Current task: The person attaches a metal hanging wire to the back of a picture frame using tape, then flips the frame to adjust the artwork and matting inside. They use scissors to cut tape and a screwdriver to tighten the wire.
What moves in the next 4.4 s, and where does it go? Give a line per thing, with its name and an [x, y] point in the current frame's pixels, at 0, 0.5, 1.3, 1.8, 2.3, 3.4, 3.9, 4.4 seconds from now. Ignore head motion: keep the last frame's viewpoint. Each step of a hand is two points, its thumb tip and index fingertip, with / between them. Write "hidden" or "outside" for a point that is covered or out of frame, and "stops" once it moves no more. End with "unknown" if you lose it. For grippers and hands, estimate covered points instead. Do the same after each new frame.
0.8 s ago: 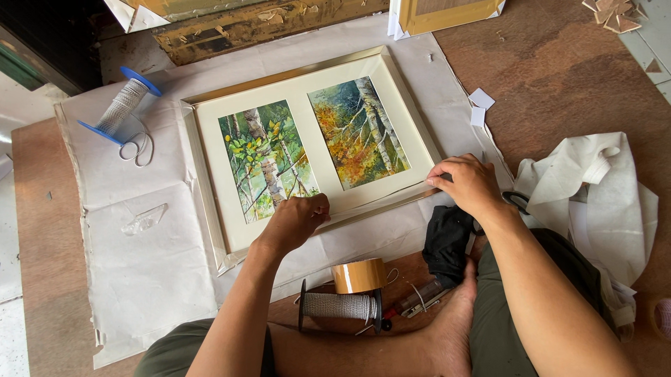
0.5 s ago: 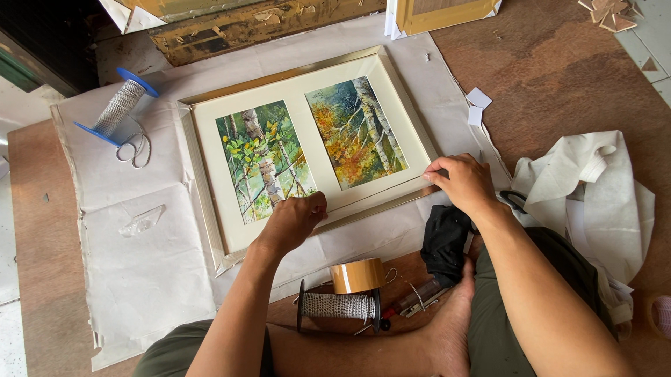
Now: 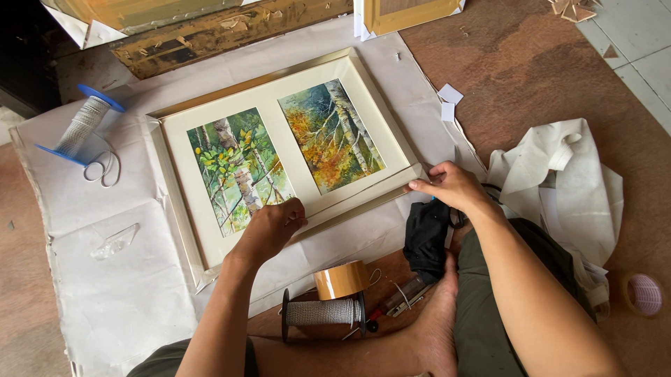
strip of clear plastic film: [362, 194] [364, 193] [280, 233] [280, 222] [279, 221] [304, 210] [311, 193] [335, 193]
left hand: [299, 223]/[302, 219] [301, 224]/[302, 218] [228, 251]/[224, 245] [224, 251]/[226, 244] [223, 246]/[224, 240] [224, 240]/[224, 236] [228, 252]/[228, 231] [295, 191]/[306, 204]
right hand: [413, 182]/[433, 174] [435, 157]/[434, 170] [320, 214]/[323, 209] [316, 213]/[320, 207] [312, 211]/[321, 202] [358, 187]/[361, 182] [380, 169]/[382, 165] [375, 205]/[371, 174]

